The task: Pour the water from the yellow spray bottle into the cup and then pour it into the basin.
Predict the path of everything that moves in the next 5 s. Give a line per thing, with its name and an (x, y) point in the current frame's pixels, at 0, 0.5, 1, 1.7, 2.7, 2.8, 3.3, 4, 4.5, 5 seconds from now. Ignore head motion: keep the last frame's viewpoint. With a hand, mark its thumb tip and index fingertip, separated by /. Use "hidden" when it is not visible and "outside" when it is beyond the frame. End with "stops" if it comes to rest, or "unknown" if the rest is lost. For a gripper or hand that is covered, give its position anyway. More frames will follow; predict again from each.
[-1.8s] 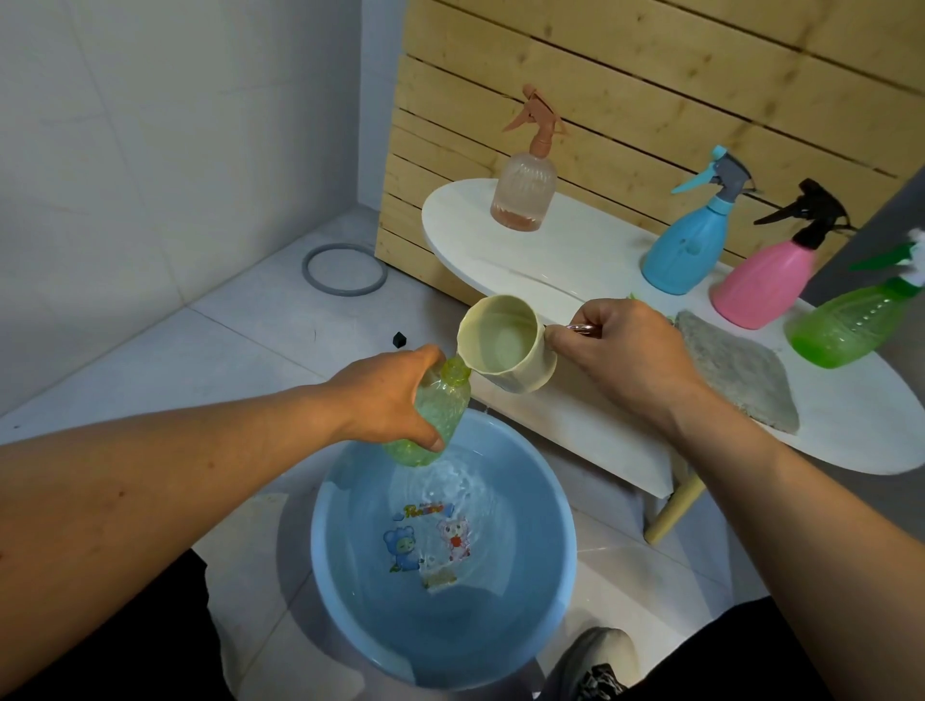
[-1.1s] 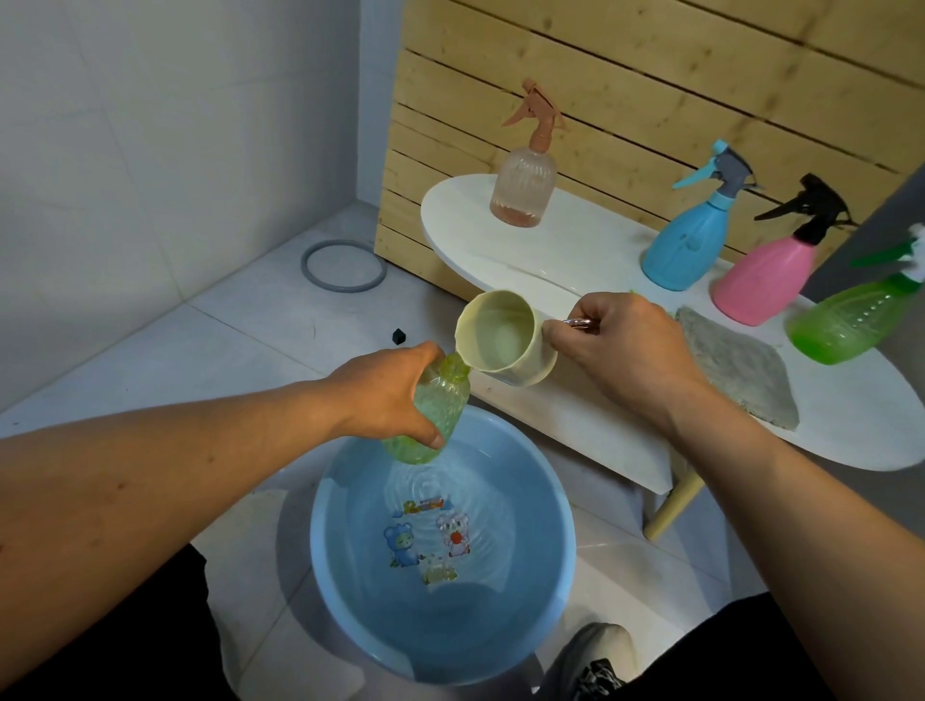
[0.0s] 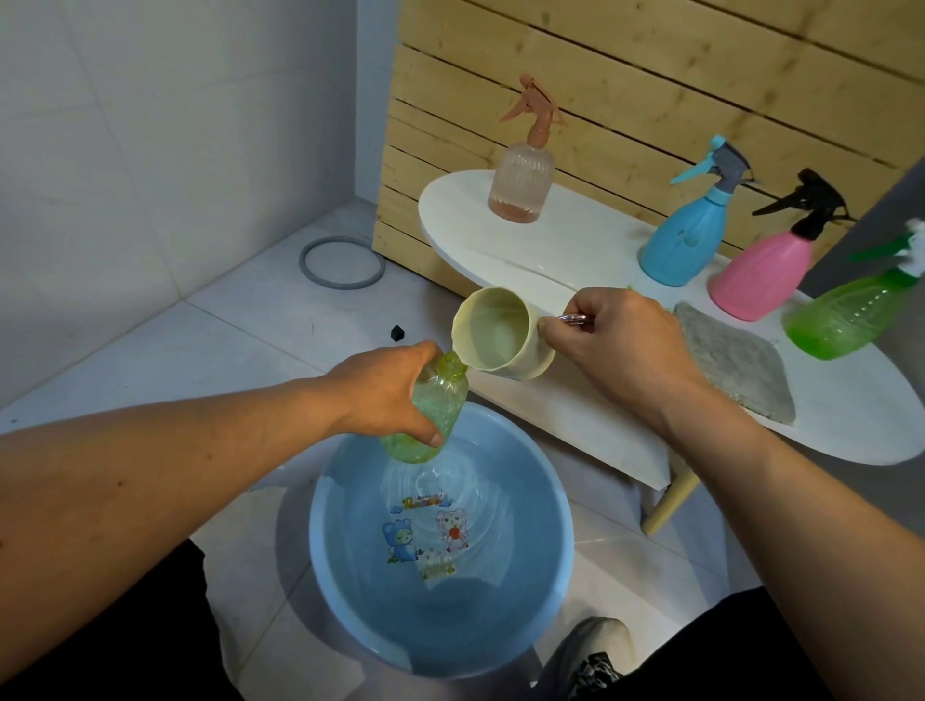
right hand: (546, 313)/(571, 341) (546, 314)/(573, 342) (550, 314)/(574, 340) (546, 312)/(573, 338) (547, 313)/(569, 332) (545, 313)/(568, 334) (545, 311)/(568, 331) (545, 309)/(566, 325) (542, 305)/(563, 318) (541, 304)/(564, 317)

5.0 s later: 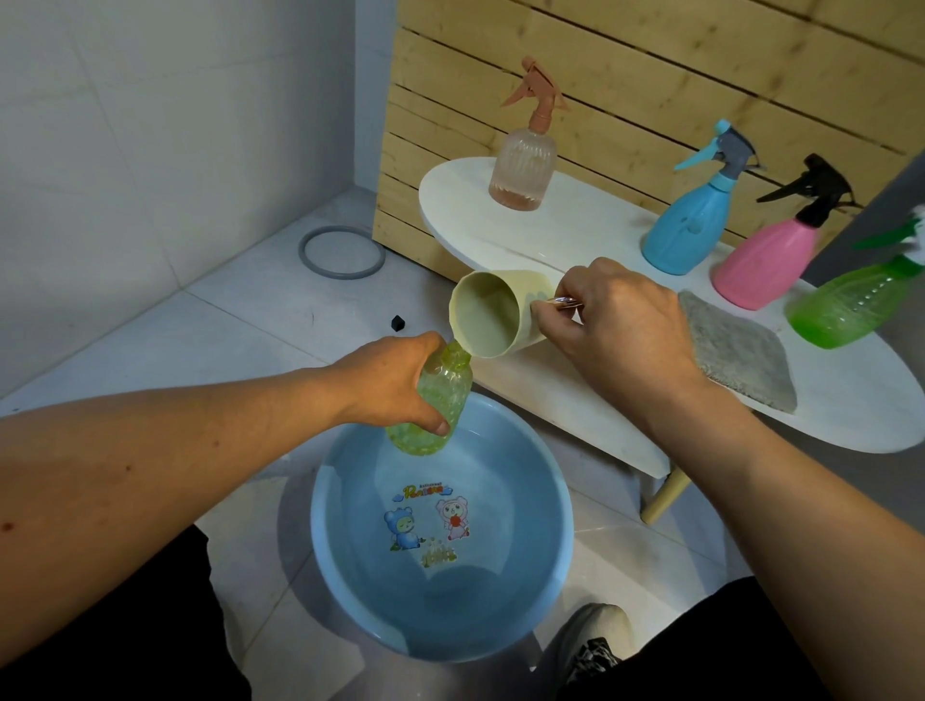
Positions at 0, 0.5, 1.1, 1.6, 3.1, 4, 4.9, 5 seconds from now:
yellow-green translucent spray bottle body: (435, 397) (436, 397) (437, 397) (438, 396) (437, 386) (451, 384) (428, 377) (422, 373)
cream cup with metal ring handle: (500, 312) (500, 309) (498, 307) (496, 301) (494, 285) (485, 454) (459, 462) (466, 449)
left hand: (451, 428)/(448, 359) (453, 428)/(450, 358) (455, 427)/(448, 357) (456, 425)/(450, 355) (456, 416)/(449, 351) (475, 413)/(459, 351) (452, 404)/(436, 345) (445, 400)/(430, 341)
right hand: (542, 290)/(565, 303) (541, 290)/(567, 306) (535, 290)/(563, 304) (532, 288)/(561, 300) (540, 285)/(559, 308) (502, 451)/(511, 461) (491, 468)/(500, 482) (496, 454)/(510, 473)

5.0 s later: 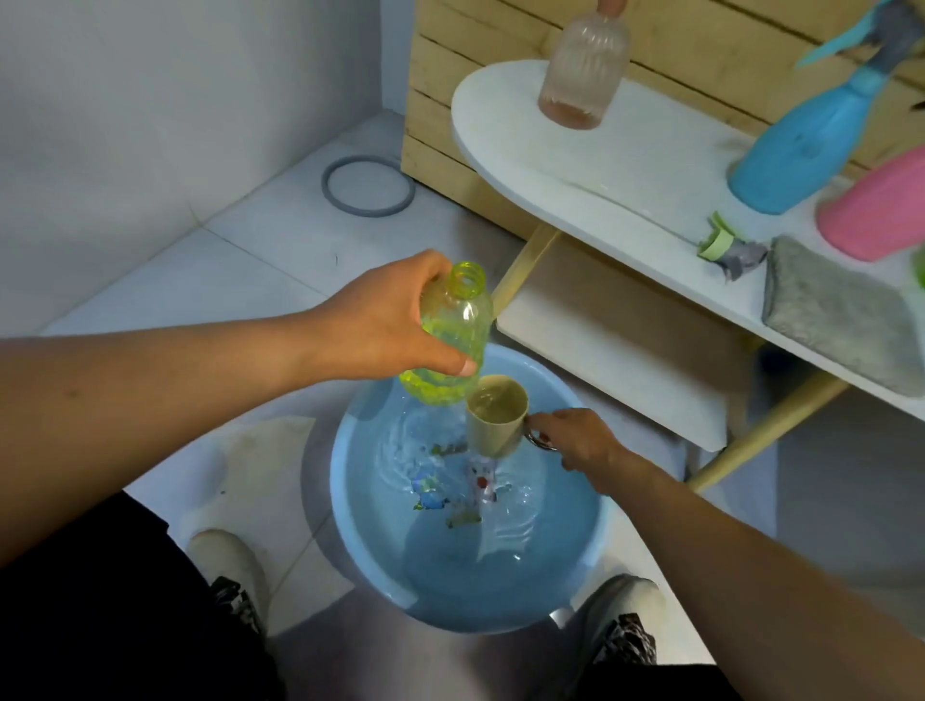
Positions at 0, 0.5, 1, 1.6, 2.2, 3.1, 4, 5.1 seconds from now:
yellow-green translucent spray bottle body: (449, 334) (442, 324) (459, 346) (457, 349) (456, 356) (456, 358) stops
cream cup with metal ring handle: (497, 415) (569, 300) (572, 248) (557, 264) (550, 264) stops
left hand: (475, 368)/(460, 295) (475, 356)/(473, 270) (490, 383)/(489, 289) (487, 385)/(484, 292) (485, 392)/(480, 300) (489, 396)/(482, 307) (490, 398)/(484, 312) (490, 400)/(486, 315)
right hand: (531, 422)/(546, 443) (629, 301)/(668, 319) (644, 237)/(675, 282) (633, 249)/(667, 292) (626, 249)/(659, 291) (624, 245)/(650, 284) (624, 243)/(652, 279) (626, 242)/(654, 277)

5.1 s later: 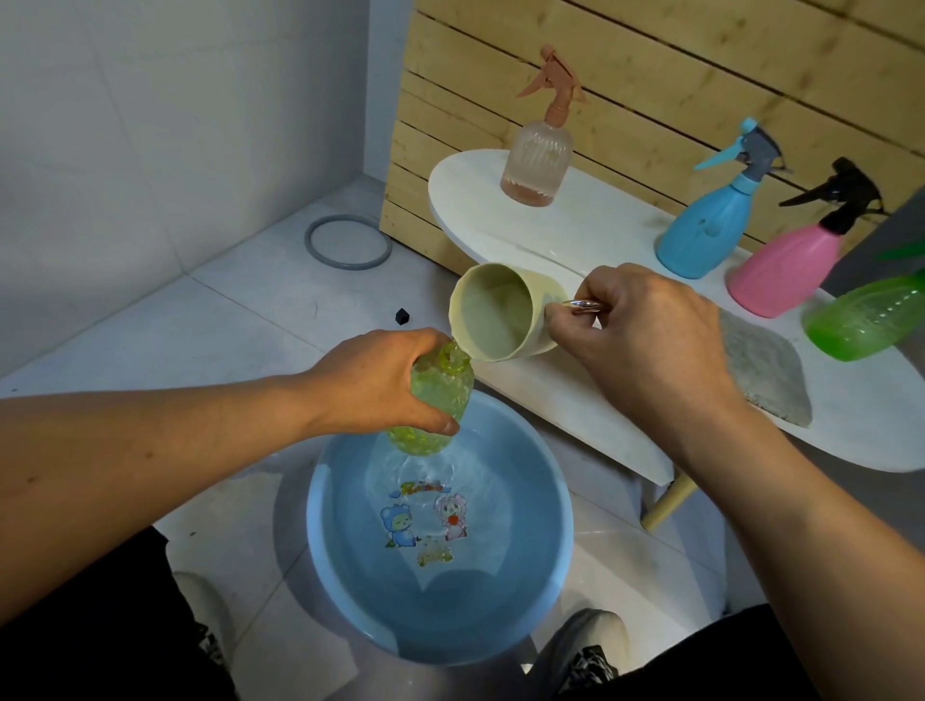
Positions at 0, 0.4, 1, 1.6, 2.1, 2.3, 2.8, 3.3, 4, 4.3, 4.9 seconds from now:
cream cup with metal ring handle: (504, 311) (504, 311) (504, 310) (505, 307) (504, 305) (503, 303) (499, 298) (496, 289) (494, 283) (514, 292) (477, 446)
left hand: (461, 426)/(457, 356) (462, 428)/(458, 359) (462, 427)/(459, 360) (461, 427)/(461, 359) (461, 429)/(462, 359) (463, 428)/(462, 361) (462, 427)/(460, 363) (465, 421)/(457, 362) (474, 410)/(473, 345) (476, 419)/(465, 359) (475, 406)/(468, 347)
right hand: (562, 299)/(584, 326) (559, 298)/(581, 322) (553, 293)/(578, 318) (554, 292)/(578, 313) (548, 293)/(579, 313) (546, 293)/(574, 313) (541, 293)/(573, 311) (540, 292)/(571, 307) (542, 290)/(570, 313) (561, 293)/(573, 335) (496, 441)/(503, 465)

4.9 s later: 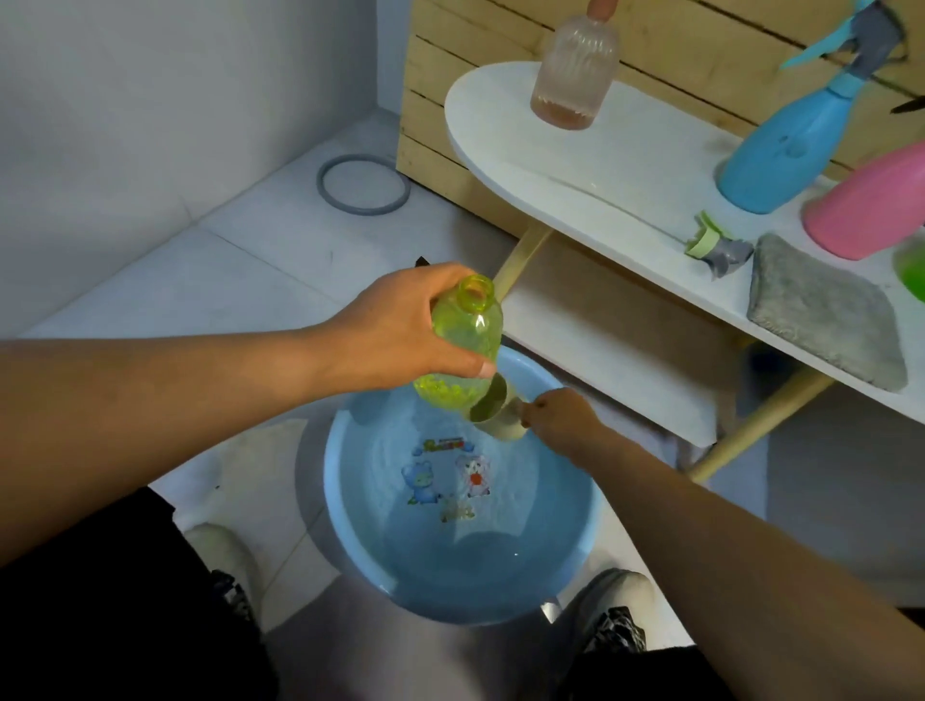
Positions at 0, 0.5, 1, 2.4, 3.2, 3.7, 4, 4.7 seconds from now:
yellow-green translucent spray bottle body: (461, 344) (457, 349) (451, 342) (442, 342) (444, 347) stops
cream cup with metal ring handle: (500, 408) (498, 441) (481, 438) (531, 257) (525, 258) (523, 256) stops
left hand: (497, 368)/(489, 300) (487, 376)/(480, 310) (486, 370)/(481, 297) (481, 356)/(480, 285) (483, 363)/(478, 291) stops
right hand: (521, 402)/(528, 428) (523, 458)/(519, 443) (512, 447)/(522, 457) (597, 242)/(636, 282) (597, 243)/(631, 282) (598, 240)/(626, 279) (596, 237)/(621, 276) (596, 231)/(622, 270)

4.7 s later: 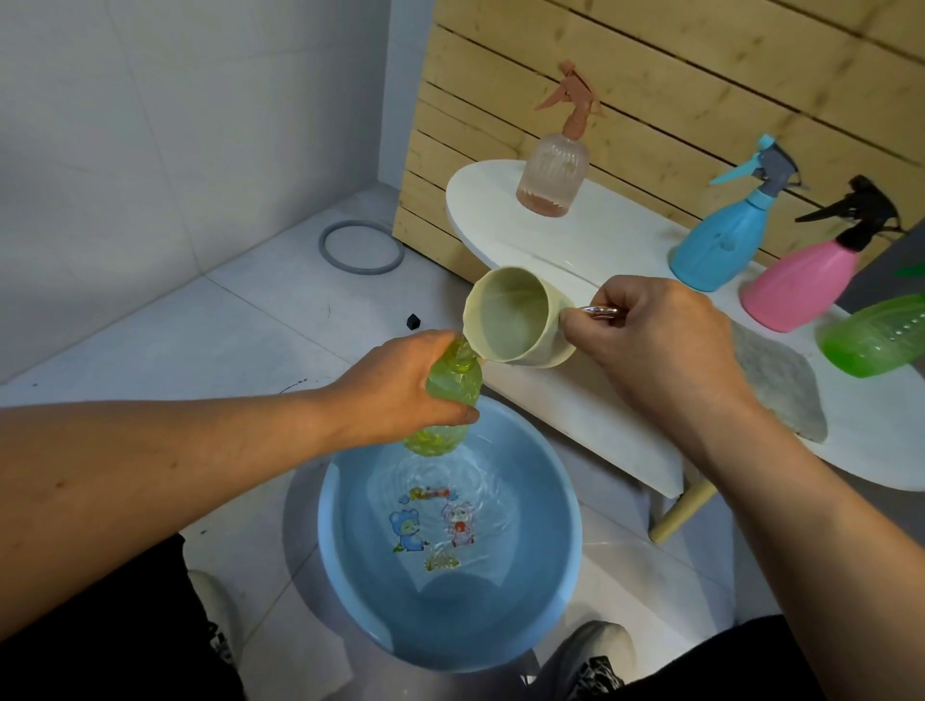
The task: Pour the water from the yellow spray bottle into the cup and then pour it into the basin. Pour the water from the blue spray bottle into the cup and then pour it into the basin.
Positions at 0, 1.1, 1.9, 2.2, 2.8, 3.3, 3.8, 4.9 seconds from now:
yellow-green translucent spray bottle body: (448, 396) (444, 390) (447, 382) (450, 380) (455, 329) (467, 317) (475, 317) (522, 280)
cream cup with metal ring handle: (517, 317) (528, 344) (528, 382) (531, 375) (563, 191) (508, 185) (502, 192) (514, 179)
left hand: (481, 413)/(481, 357) (479, 401)/(477, 347) (487, 393)/(482, 335) (489, 391)/(484, 335) (501, 332)/(488, 283) (502, 319)/(496, 266) (510, 318)/(502, 264) (563, 278)/(555, 235)
right hand: (573, 304)/(593, 334) (576, 342)/(576, 367) (584, 432)/(568, 440) (577, 429)/(571, 435) (621, 209)/(601, 234) (549, 187)/(540, 219) (543, 188)/(536, 220) (681, 280)/(701, 306)

